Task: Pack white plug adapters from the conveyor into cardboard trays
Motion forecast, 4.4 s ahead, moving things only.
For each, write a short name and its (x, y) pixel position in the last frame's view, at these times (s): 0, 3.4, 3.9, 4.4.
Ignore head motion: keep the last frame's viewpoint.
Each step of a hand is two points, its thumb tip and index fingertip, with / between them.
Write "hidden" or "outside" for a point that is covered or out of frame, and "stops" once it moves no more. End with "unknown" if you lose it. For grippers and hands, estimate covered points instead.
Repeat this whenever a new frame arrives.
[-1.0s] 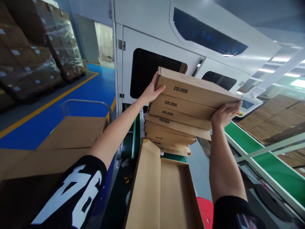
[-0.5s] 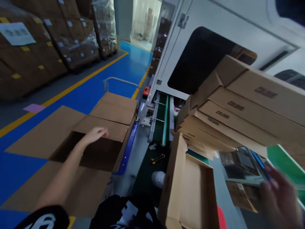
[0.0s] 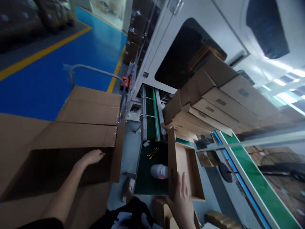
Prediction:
empty cardboard tray with hinged lid: (183, 169) (221, 153) (231, 165) (257, 187)
right hand: (171, 192)/(181, 173) (275, 205)/(268, 194) (283, 198)/(276, 193) outside/(294, 219)

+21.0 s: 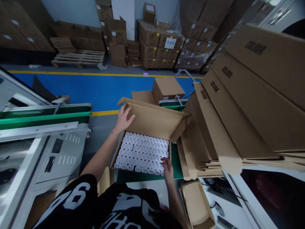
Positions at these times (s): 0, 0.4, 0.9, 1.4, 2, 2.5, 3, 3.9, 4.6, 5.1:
cardboard box of white adapters: (144, 146) (145, 140) stops
white plug adapter: hidden hidden hidden (158, 137) (138, 132) (34, 120) (26, 111) (27, 109) (27, 109) hidden
white plug adapter: hidden (163, 143) (163, 143) (163, 141) (166, 143) (76, 126) (45, 115) (35, 109) stops
row of white plug adapters: hidden hidden hidden hidden hidden hidden hidden (151, 139) (156, 139) (76, 132)
left hand: (134, 115)/(131, 107) (131, 121)/(132, 115) (150, 143)/(153, 141) (158, 140)/(158, 141) (135, 138)/(134, 141) (52, 130)/(56, 133) (53, 126)/(53, 124) (81, 143)/(81, 140) (118, 147)/(120, 145) (75, 132)/(79, 134)
right hand: (165, 160)/(163, 159) (161, 143)/(167, 142) (162, 142)/(168, 139) (163, 141)/(166, 140) (165, 143)/(168, 142) (87, 132)/(86, 127) (61, 125)/(61, 123) (144, 139)/(149, 137) (154, 140)/(165, 137) (78, 137)/(78, 131)

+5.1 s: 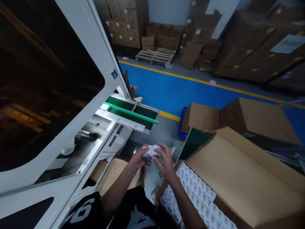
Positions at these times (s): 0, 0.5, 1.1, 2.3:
row of white plug adapters: (152, 151) (129, 116) (129, 117) (118, 112)
left hand: (150, 148)/(150, 148) (131, 117)/(129, 114) (130, 120)/(130, 117) (118, 113)/(119, 111)
right hand: (153, 158)/(153, 149) (132, 121)/(133, 117) (133, 121)/(132, 117) (122, 115)/(120, 112)

